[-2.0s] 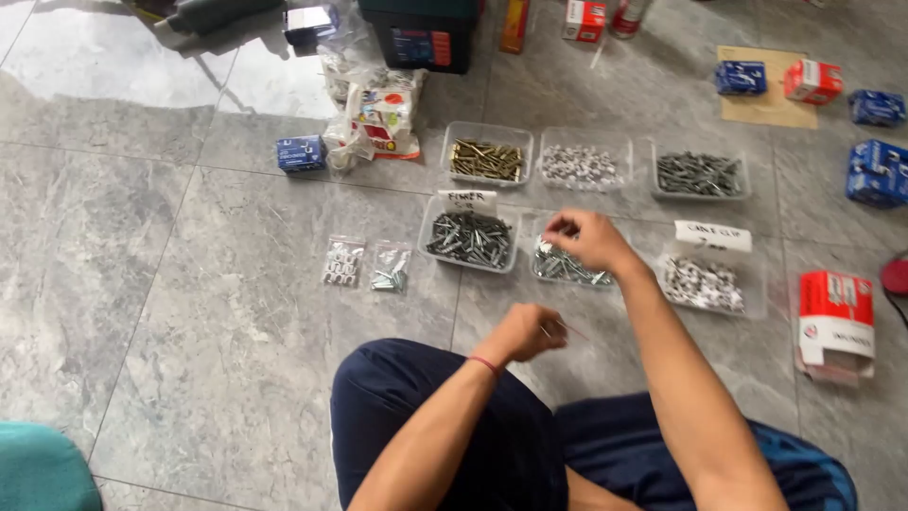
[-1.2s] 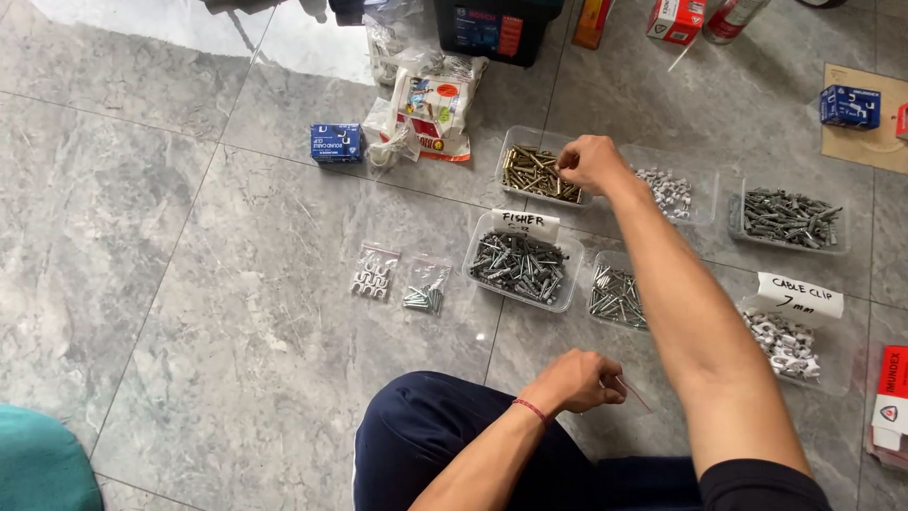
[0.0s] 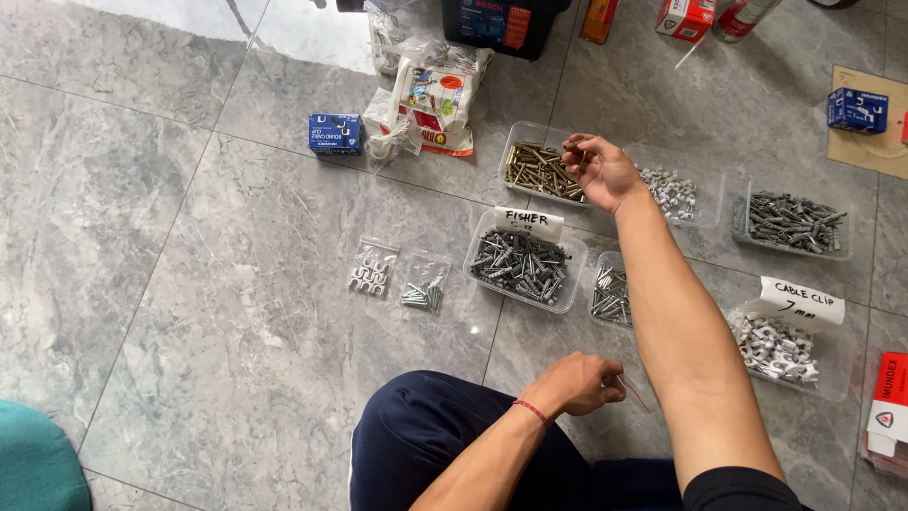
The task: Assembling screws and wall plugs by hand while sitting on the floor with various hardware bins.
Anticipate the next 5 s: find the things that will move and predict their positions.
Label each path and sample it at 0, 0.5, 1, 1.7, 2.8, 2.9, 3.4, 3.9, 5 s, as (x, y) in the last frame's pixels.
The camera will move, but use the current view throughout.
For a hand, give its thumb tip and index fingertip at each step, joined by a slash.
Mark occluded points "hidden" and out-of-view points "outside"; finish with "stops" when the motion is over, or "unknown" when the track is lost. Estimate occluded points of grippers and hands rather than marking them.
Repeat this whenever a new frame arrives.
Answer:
small clear zip bag: (626, 397) (626, 398) (620, 405) (619, 407) (618, 406) (618, 407) (615, 404) (615, 407) (591, 371)
left hand: (619, 395)/(615, 392) (616, 393)/(616, 391) (615, 398)/(613, 395) (617, 401)/(615, 397) (614, 401)/(612, 397) (614, 401)/(613, 397) (613, 398)/(611, 395) (609, 400)/(608, 398) (582, 377)/(584, 367)
right hand: (581, 144)/(575, 135) (581, 132)/(580, 129) (571, 177)/(566, 173) (574, 171)/(574, 176) (570, 174)/(567, 172) (571, 174)/(568, 171) (571, 175)/(570, 172) (558, 172)/(553, 172) (646, 395)/(646, 386)

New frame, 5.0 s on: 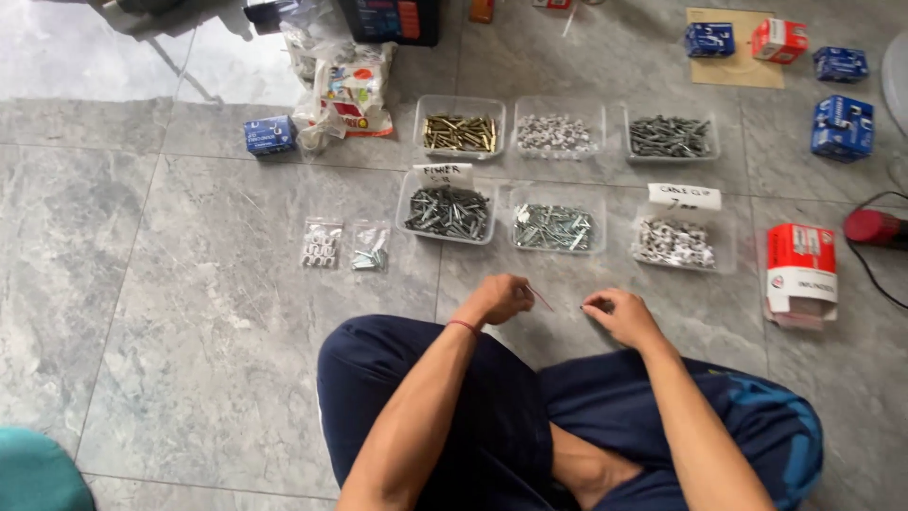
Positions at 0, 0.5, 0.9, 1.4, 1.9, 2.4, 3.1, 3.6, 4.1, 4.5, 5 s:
small clear zip bag: (536, 301) (520, 305) (515, 301) (520, 326) stops
few brass screws: hidden (571, 289) (569, 286) (566, 308) (559, 302) (556, 299) (562, 290) (561, 293) (550, 295) (548, 301) (575, 281)
single metal screw: hidden hidden hidden hidden (538, 300) (533, 294) hidden hidden hidden hidden (520, 297)
right hand: (584, 312)/(585, 306) (577, 303)/(581, 289) (586, 291)/(585, 277) (566, 301)/(570, 284) (563, 292)/(562, 280) (566, 290)/(567, 281) (576, 286)/(582, 278) (576, 289)/(583, 281) (564, 295)/(571, 286) (546, 305)/(550, 297) (569, 287)/(574, 277)

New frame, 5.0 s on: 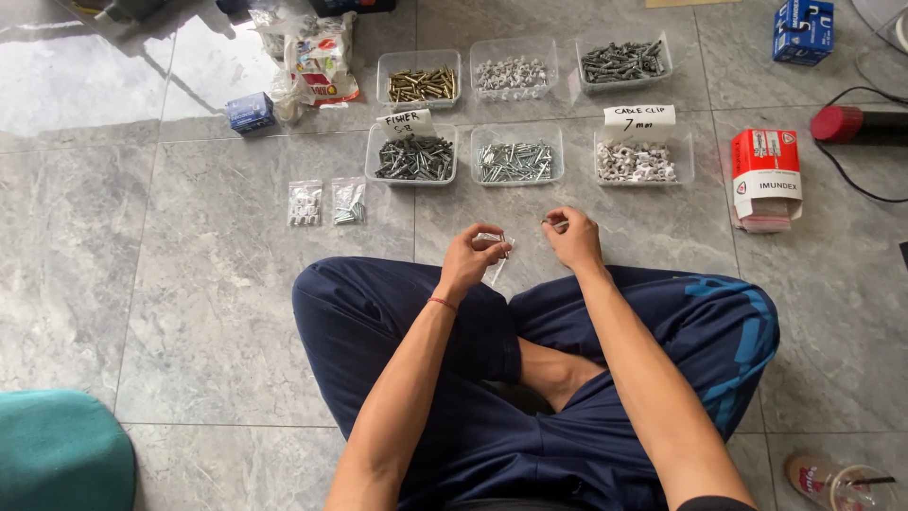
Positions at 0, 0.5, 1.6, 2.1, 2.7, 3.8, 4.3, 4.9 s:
few brass screws: (548, 221) (542, 222) (501, 245) stops
single metal screw: (490, 238) (487, 238) hidden hidden hidden (469, 239) stops
left hand: (509, 245)/(501, 230) (505, 242)/(495, 229) (492, 233)/(481, 228) stops
right hand: (543, 228)/(546, 217) (540, 228)/(543, 224) (503, 249)/(508, 243) (500, 252)/(506, 245) (500, 252)/(505, 246) (507, 244)/(512, 238) (504, 246)/(509, 239) (501, 247)/(505, 238)

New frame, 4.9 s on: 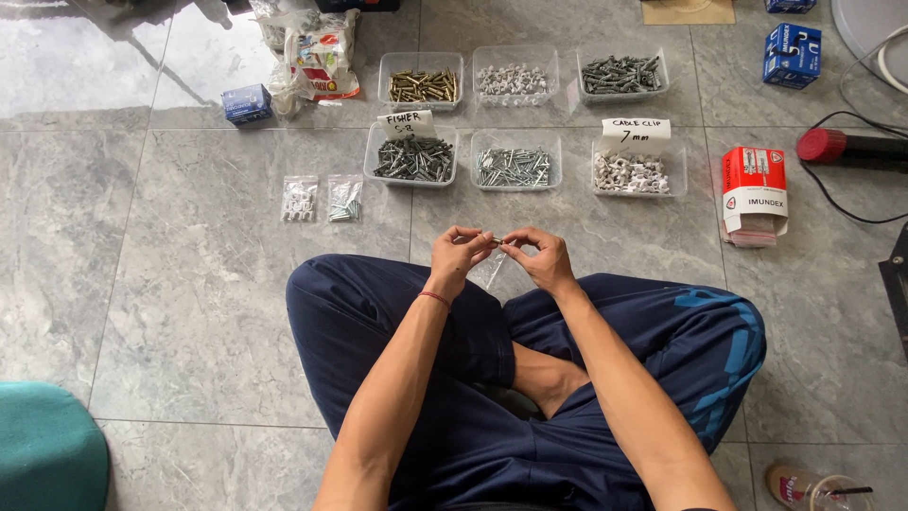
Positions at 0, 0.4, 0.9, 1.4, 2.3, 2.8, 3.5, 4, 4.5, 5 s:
right hand: (500, 247)/(504, 239) (500, 246)/(503, 240) (500, 244)/(506, 239) (494, 245)/(498, 241) (494, 245)/(500, 241) (502, 236)/(492, 253) stops

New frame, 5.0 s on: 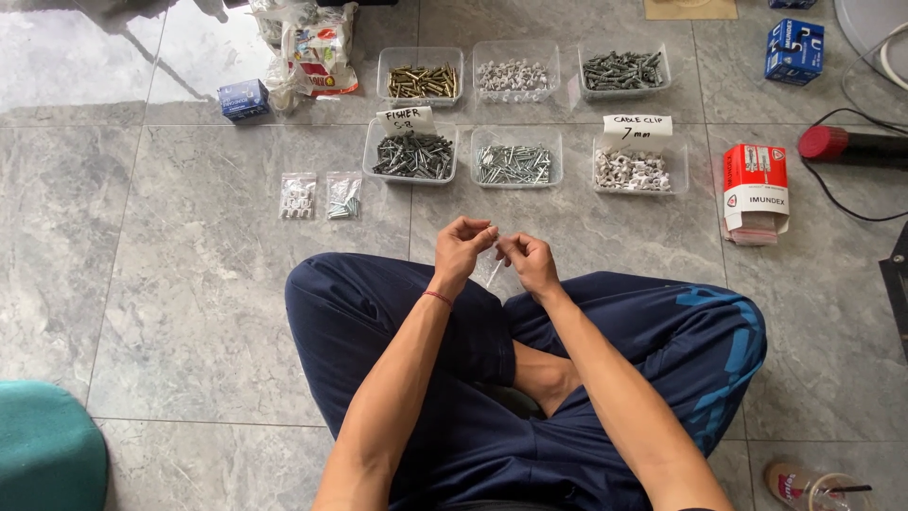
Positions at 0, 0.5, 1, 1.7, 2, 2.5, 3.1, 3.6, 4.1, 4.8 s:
small clear zip bag: (488, 268) (488, 267) (487, 270) (494, 264) (493, 263) (477, 235) (471, 240) stops
few brass screws: (499, 238) (503, 236) (506, 236) (539, 230) (538, 229) (543, 231) (528, 226) stops
left hand: (497, 229)/(489, 224) (497, 227)/(489, 222) (501, 228)/(494, 221) (512, 254)/(507, 235) (512, 253)/(507, 238) (511, 265)/(510, 251) (526, 283)/(529, 270) (543, 299)/(549, 284) (543, 303)/(555, 291) (546, 308)/(558, 297)
right hand: (496, 237)/(495, 252) (503, 232)/(497, 251) (514, 226)/(508, 254) (538, 239)/(549, 243) (537, 244)/(554, 240) (567, 247)/(575, 244) (487, 155)/(493, 149) (449, 109)/(450, 109) stops

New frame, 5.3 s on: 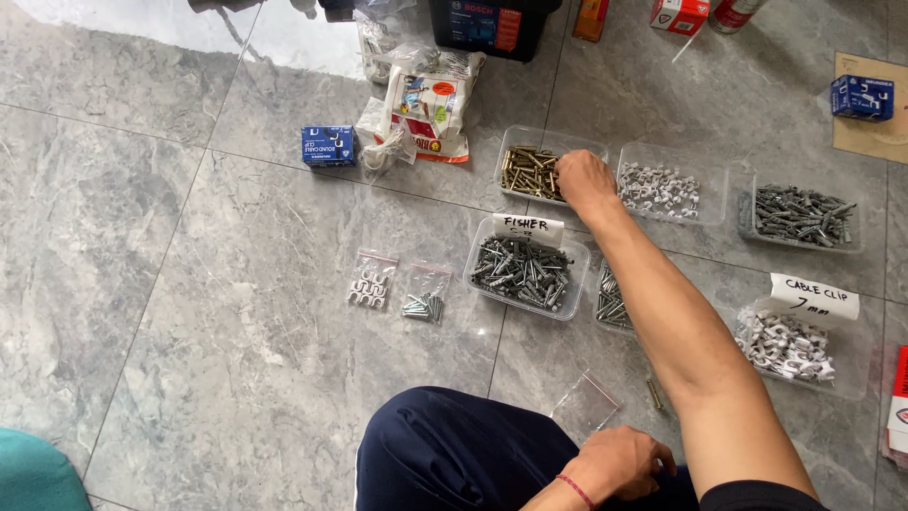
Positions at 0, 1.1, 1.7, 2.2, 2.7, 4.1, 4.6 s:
handful of brass screws: hidden (556, 170) (573, 172) (554, 177) (551, 179) (555, 165) (668, 386)
left hand: (646, 485)/(664, 475) (654, 489)/(661, 469) (664, 487)/(662, 469) (642, 479)/(663, 479) (647, 480)/(661, 476) (651, 473)/(655, 463) (617, 429)/(617, 415)
right hand: (573, 165)/(570, 186) (550, 181)/(561, 179) (569, 155)/(562, 160) (557, 184)/(550, 177) (555, 192)/(557, 185) (535, 183)/(542, 183) (640, 392)/(639, 391)

